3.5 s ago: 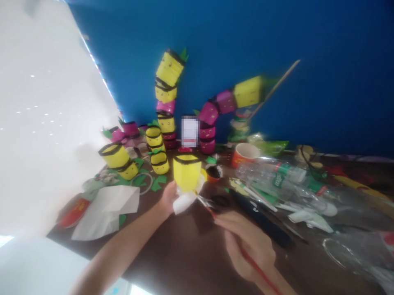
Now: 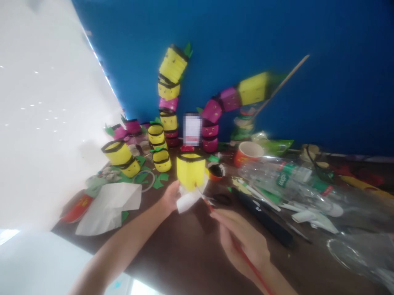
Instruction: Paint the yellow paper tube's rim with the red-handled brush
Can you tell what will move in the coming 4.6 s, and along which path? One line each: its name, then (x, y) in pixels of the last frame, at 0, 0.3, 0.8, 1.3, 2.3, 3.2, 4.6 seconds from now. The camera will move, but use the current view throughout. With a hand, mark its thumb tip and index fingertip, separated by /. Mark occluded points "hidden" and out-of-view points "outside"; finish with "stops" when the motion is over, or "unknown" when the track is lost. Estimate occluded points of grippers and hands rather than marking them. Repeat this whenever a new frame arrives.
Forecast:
red-handled paintbrush: (233, 240) (232, 241) (240, 236) (233, 239) (237, 239) (238, 237) (239, 240)
left hand: (179, 178)/(191, 178) (178, 176)/(191, 174) (183, 186)/(195, 180) (176, 175)/(191, 175) (176, 171)/(191, 168) (175, 174)/(192, 172) (184, 189)/(194, 180)
right hand: (224, 223)/(211, 216) (226, 228)/(216, 223) (232, 223)/(222, 212) (227, 225)/(216, 220) (229, 224)/(218, 220) (233, 227)/(221, 219) (231, 229)/(222, 215)

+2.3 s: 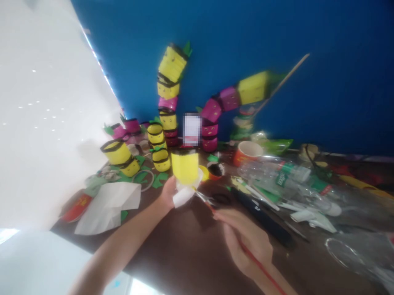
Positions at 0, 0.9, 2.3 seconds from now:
yellow paper tube with black rim: (185, 168) (185, 168) (194, 175)
folded white tissue: (183, 196) (183, 198) (190, 204)
left hand: (175, 171)/(191, 168) (174, 174)/(191, 172) (183, 189)/(193, 180)

